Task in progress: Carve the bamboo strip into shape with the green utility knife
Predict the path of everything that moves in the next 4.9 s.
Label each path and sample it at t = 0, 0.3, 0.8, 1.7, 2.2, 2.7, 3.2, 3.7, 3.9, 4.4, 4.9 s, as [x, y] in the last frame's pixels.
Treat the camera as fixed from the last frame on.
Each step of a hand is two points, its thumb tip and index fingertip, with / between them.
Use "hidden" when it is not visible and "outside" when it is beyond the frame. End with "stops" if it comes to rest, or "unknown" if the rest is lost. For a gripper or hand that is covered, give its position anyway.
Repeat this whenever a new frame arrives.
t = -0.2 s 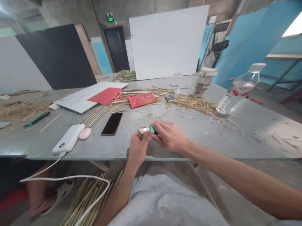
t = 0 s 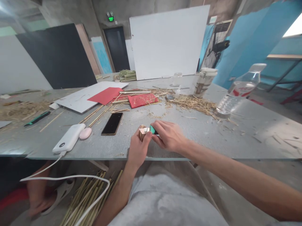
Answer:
green utility knife: [152, 129] [152, 130] [152, 128] [154, 128] [153, 131] [152, 128] [154, 126] [156, 127] [157, 126] [157, 128] [154, 136]
short flat bamboo strip: [142, 134] [142, 134] [141, 133] [140, 135] [141, 137] [140, 134] [139, 135] [142, 136] [145, 138] [142, 139] [140, 140]
left hand: [151, 130]/[146, 138] [150, 129]/[148, 137] [149, 128]/[147, 137] [154, 131]/[145, 141] [155, 132]/[145, 142] [151, 129]/[142, 142] [149, 129]/[144, 141] [151, 133]/[146, 139] [154, 136]/[150, 141] [156, 140]/[148, 145] [159, 141]/[146, 145]
right hand: [150, 136]/[152, 133] [150, 135]/[152, 133] [151, 134]/[153, 132] [153, 134]/[155, 132] [151, 138]/[152, 134] [150, 135]/[154, 131] [152, 131]/[155, 129] [154, 132]/[156, 130] [154, 131]/[157, 130] [154, 133]/[156, 130] [153, 143]/[153, 136]

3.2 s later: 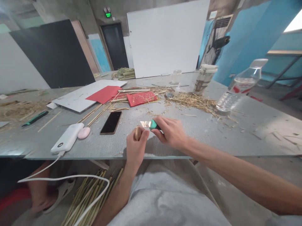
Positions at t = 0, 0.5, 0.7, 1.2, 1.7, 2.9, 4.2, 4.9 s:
green utility knife: [153, 124] [156, 125] [157, 124] [157, 127] [153, 135] [152, 135] [153, 130] [152, 131]
short flat bamboo strip: [138, 134] [141, 135] [144, 137] [141, 138] stops
left hand: [148, 128]/[144, 140] [150, 132]/[145, 138] [154, 135]/[149, 140] [155, 139]/[148, 144] [159, 140]/[145, 144] [155, 140]/[135, 146] [151, 137]/[143, 143] [150, 134]/[149, 138]
right hand: [151, 130]/[155, 128] [154, 130]/[156, 129] [154, 129]/[157, 128] [154, 132]/[155, 129] [152, 142]/[152, 135] [150, 142]/[152, 135] [151, 137]/[151, 130] [150, 138]/[151, 131]

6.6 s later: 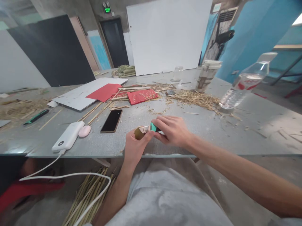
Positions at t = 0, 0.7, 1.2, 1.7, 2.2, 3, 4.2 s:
green utility knife: [153, 127] [159, 119] [154, 130] [153, 129] [152, 128] [153, 131] [155, 132]
left hand: [154, 129]/[146, 139] [146, 128]/[146, 138] [151, 133]/[146, 133] [152, 131]/[149, 134] [148, 128]/[145, 139] [150, 133]/[146, 138] [155, 135]/[146, 138]
right hand: [151, 133]/[154, 129] [154, 125]/[157, 122] [151, 137]/[153, 131] [150, 138]/[152, 131] [149, 134]/[153, 129] [151, 139]/[153, 132] [153, 141]/[155, 134]

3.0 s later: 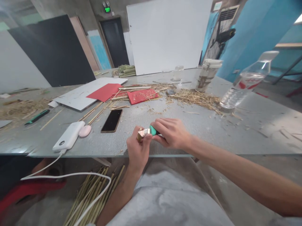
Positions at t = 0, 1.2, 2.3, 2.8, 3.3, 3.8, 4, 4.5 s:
green utility knife: [153, 131] [155, 131] [157, 131] [160, 123] [157, 131] stops
left hand: [151, 132]/[146, 138] [155, 135]/[146, 137] [154, 134]/[147, 140] [148, 130]/[144, 143] [155, 137]/[146, 141] stops
right hand: [151, 138]/[153, 132] [154, 140]/[155, 133] [155, 139]/[158, 134] [156, 129]/[160, 126] [156, 139]/[158, 134] [156, 141]/[157, 135] stops

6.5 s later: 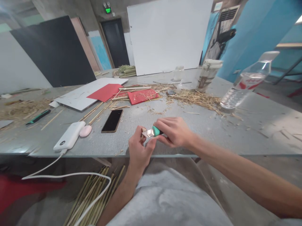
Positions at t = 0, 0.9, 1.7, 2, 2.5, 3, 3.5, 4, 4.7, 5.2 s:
green utility knife: [156, 131] [159, 119] [153, 128] [153, 127] [153, 128] [154, 123] [159, 117] [156, 121] [156, 119] [157, 118]
short flat bamboo strip: [143, 134] [142, 133] [140, 130] [140, 130] [140, 131] [140, 133] [137, 129] [139, 131] stops
left hand: [155, 135]/[146, 140] [151, 130]/[143, 141] [150, 129]/[143, 132] [150, 129]/[144, 131] [151, 129]/[142, 135] [149, 127]/[142, 140] [143, 126]/[141, 132] [144, 126]/[144, 130] [146, 126]/[146, 129] [144, 124]/[145, 125]
right hand: [154, 139]/[157, 134] [154, 125]/[159, 124] [152, 134]/[155, 132] [153, 134]/[155, 132] [152, 134]/[155, 132] [153, 129]/[157, 128] [157, 121]/[160, 122] [154, 125]/[156, 125] [153, 123]/[157, 123] [153, 122]/[158, 123]

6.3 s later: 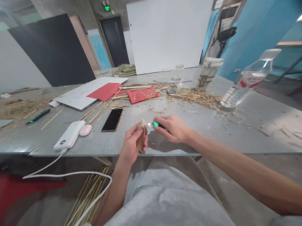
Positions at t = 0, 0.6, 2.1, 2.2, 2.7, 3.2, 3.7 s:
green utility knife: [156, 124] [155, 123] [157, 122] [157, 122] [159, 115] [156, 121] [158, 122]
short flat bamboo strip: [141, 135] [141, 126] [146, 126] [146, 125] [143, 128] [146, 125] [147, 124]
left hand: [146, 127]/[146, 133] [147, 126]/[147, 126] [149, 129]/[151, 132] [149, 129]/[151, 132] [149, 123]/[150, 128] [149, 127]/[150, 130] [147, 128]/[149, 132]
right hand: [153, 128]/[159, 129] [154, 127]/[159, 127] [153, 125]/[159, 126] [152, 125]/[159, 126] [155, 118]/[160, 120] [151, 123]/[158, 126] [153, 126]/[160, 125]

